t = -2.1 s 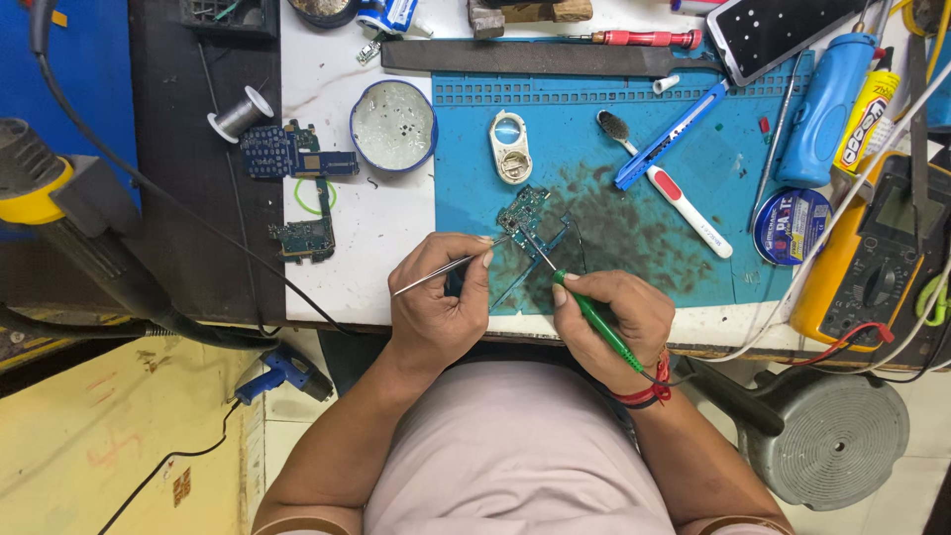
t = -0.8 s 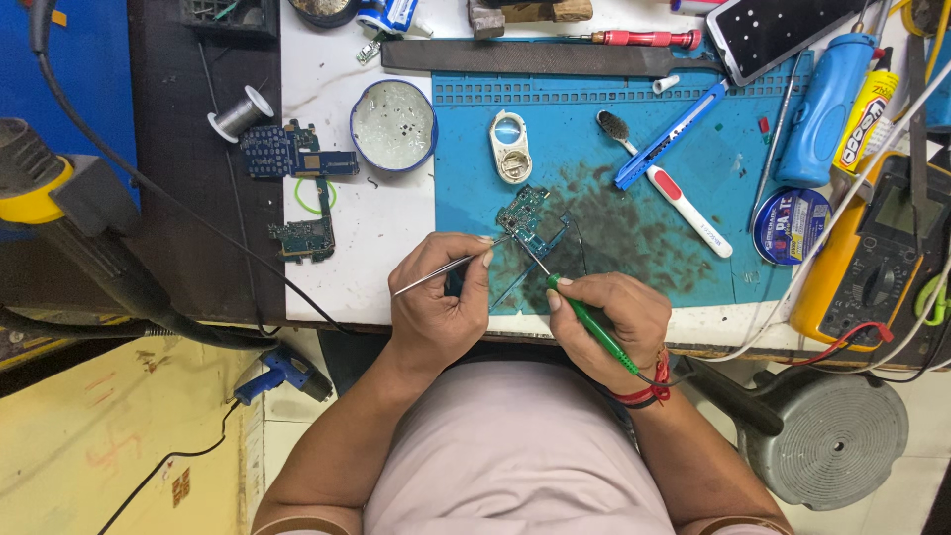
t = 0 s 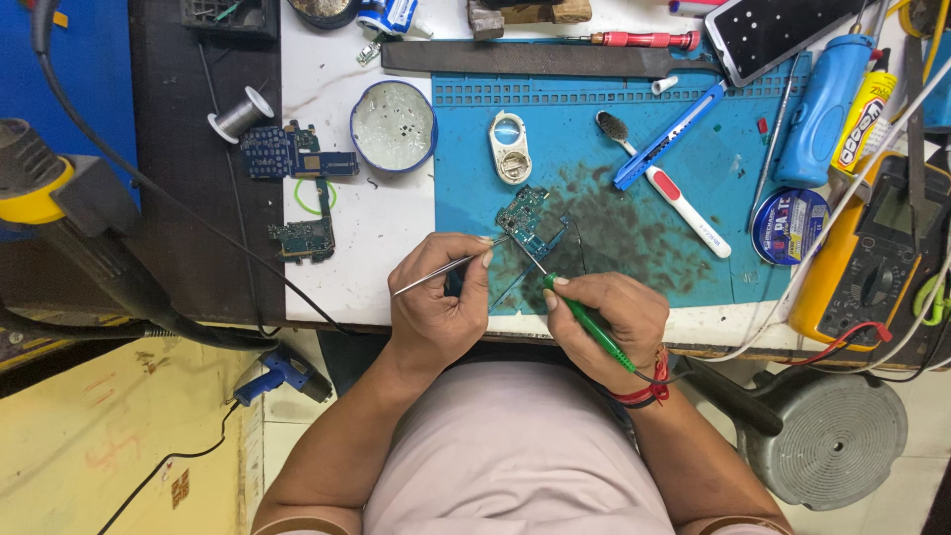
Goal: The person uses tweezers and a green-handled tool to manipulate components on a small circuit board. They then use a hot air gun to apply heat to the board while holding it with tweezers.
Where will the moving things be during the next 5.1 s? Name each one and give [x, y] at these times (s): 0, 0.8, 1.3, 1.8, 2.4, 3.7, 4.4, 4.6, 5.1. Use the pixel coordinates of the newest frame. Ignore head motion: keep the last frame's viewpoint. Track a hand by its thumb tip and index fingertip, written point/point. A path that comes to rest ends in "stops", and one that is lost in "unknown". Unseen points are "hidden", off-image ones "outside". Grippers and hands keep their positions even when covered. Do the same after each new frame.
metal tweezers: [447, 267] [447, 268] [447, 268] [448, 267] [449, 268] [417, 261] [422, 266] [429, 264] [433, 260]
green-handled soldering iron: [572, 306] [570, 305] [569, 304] [567, 302] [563, 298] [573, 239] [566, 231] [578, 232] [593, 227]
left hand: [486, 253]/[482, 248] [486, 254]/[481, 248] [486, 254]/[483, 248] [486, 254]/[484, 249] [487, 253]/[483, 246] [463, 252]/[452, 239] [470, 254]/[459, 241] [475, 250]/[467, 242] [477, 247]/[470, 239]
right hand: [554, 295]/[562, 285] [552, 295]/[558, 281] [551, 296]/[556, 280] [547, 294]/[553, 276] [542, 291]/[549, 273] [562, 262]/[556, 211] [573, 252]/[541, 200] [565, 250]/[558, 207] [574, 231]/[575, 201]

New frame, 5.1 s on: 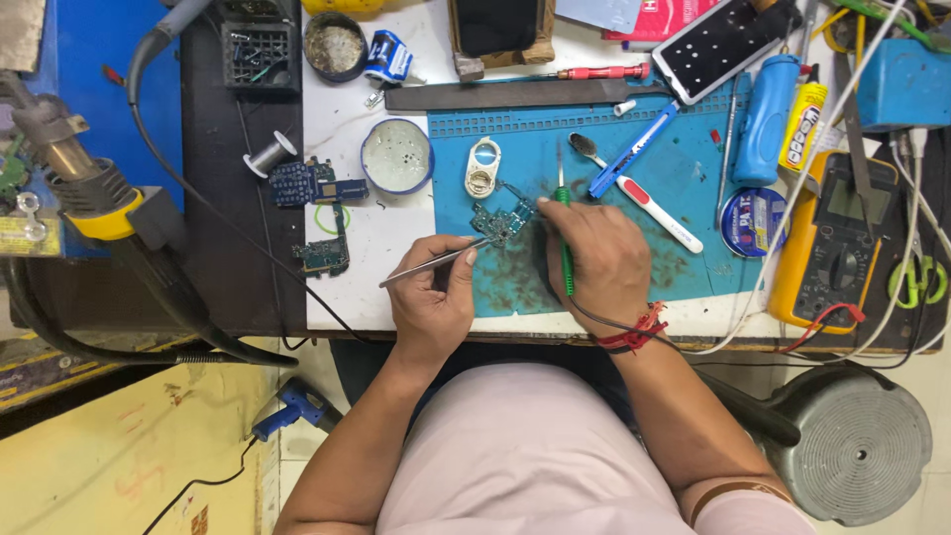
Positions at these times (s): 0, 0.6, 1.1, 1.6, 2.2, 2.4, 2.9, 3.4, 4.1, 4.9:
green-handled soldering iron: [565, 226] [566, 303] [563, 304] [563, 305] [563, 305] [562, 305] [564, 305] stops
right hand: [551, 232]/[547, 204] [550, 297]/[557, 285] [548, 298]/[553, 287] [546, 298]/[552, 289] [545, 300]/[551, 291] [545, 300]/[552, 291] [547, 298]/[553, 289] [547, 298]/[555, 287] [551, 294]/[558, 285] [552, 292]/[560, 284]

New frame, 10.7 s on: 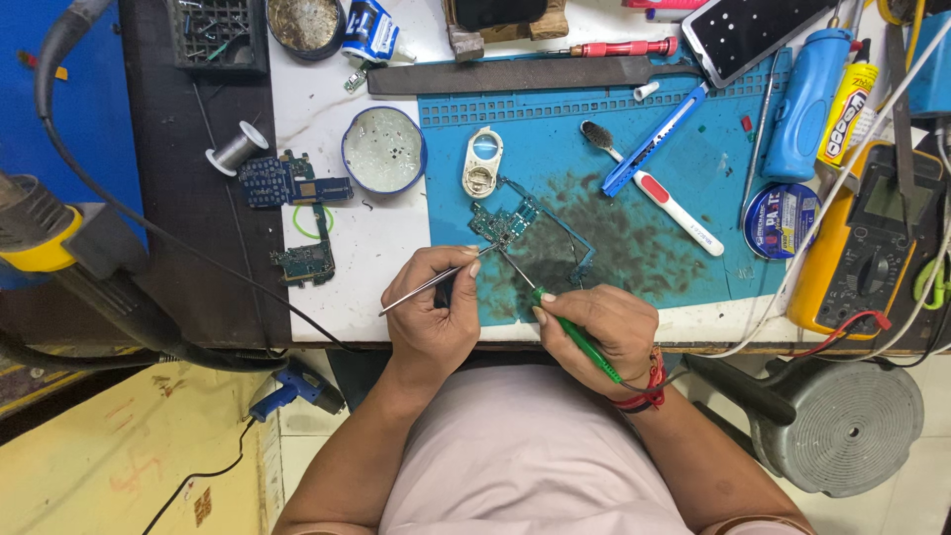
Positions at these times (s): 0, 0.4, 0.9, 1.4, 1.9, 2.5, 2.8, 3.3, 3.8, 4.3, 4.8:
green-handled soldering iron: [560, 318] [559, 318] [564, 324] [558, 318] [557, 316] [573, 318] [571, 318] [570, 318] [570, 318] [589, 313] [583, 312]
right hand: [544, 313]/[549, 302] [544, 314]/[547, 300] [547, 316]/[555, 306] [540, 312]/[545, 300] [540, 313]/[544, 300] [555, 306]/[566, 298] [552, 308]/[563, 300] [551, 308]/[561, 302] [551, 308]/[561, 301] [566, 303]/[575, 294] [558, 297]/[573, 295]

